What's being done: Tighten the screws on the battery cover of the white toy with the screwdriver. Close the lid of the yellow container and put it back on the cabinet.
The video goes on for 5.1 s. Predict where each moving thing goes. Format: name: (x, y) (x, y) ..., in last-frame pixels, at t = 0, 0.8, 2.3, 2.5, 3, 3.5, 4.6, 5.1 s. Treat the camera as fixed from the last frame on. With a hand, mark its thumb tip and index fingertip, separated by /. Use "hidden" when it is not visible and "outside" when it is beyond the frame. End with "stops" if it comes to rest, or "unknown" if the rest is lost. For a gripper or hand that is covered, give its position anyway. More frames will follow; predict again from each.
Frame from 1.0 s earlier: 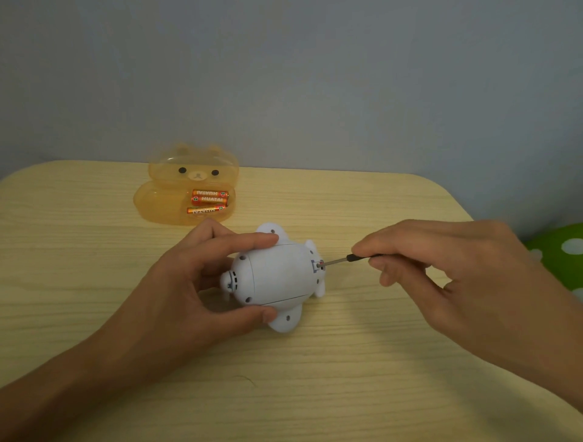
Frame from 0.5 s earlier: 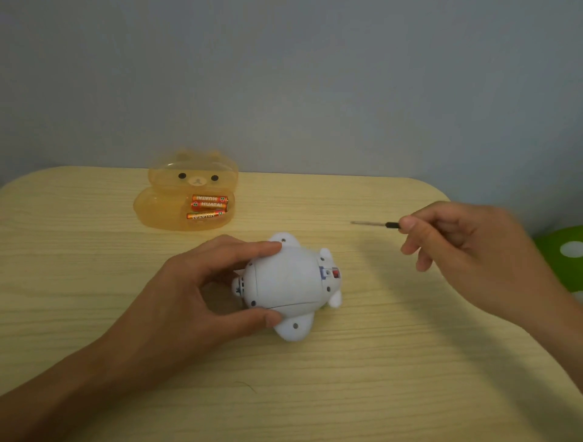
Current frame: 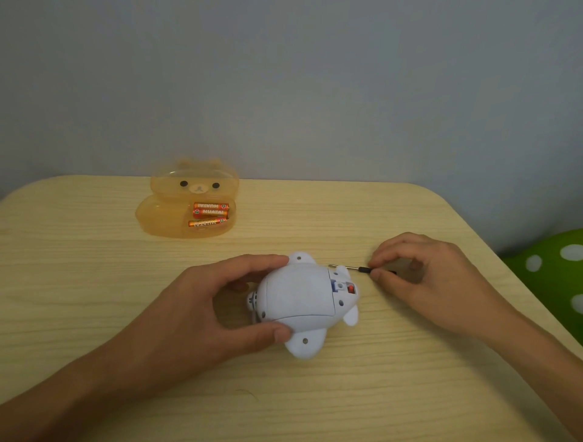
small black-handled screwdriver: (364, 270) (366, 270) (366, 270) (366, 270) (363, 269) (318, 138) hidden hidden
yellow bear-face container: (189, 205) (189, 205) (227, 217) (236, 222) (244, 226) (204, 136) hidden hidden
left hand: (288, 340)/(292, 264) (157, 171)/(146, 162) (202, 231)/(206, 188) (210, 233)/(216, 189) (244, 254)/(241, 195) (208, 170)/(197, 120) unknown
right hand: (375, 275)/(369, 272) (250, 204)/(259, 188) (257, 224)/(257, 190) (288, 228)/(283, 196) (368, 271)/(368, 266) (328, 146)/(328, 147) unknown

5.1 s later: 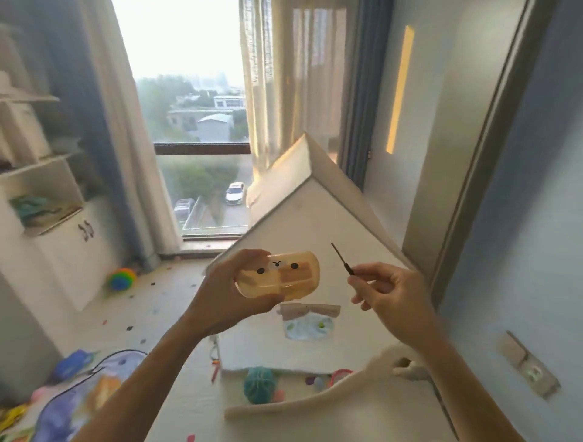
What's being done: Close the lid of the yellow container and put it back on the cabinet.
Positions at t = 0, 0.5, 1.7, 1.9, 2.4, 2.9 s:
small black-handled screwdriver: (348, 268) (101, 248) (79, 157) (86, 151) (99, 141) (68, 142)
yellow bear-face container: (278, 276) (4, 262) (44, 157) (58, 150) (77, 142) (52, 143)
left hand: (281, 299)/(272, 256) (4, 276)/outside (45, 159)/(40, 152) (59, 152)/(55, 146) (81, 144)/(73, 140) (58, 143)/(44, 141)
right hand: (351, 281)/(351, 273) (105, 255)/(102, 252) (80, 159)/(78, 159) (88, 152)/(86, 153) (101, 142)/(100, 143) (69, 142)/(68, 143)

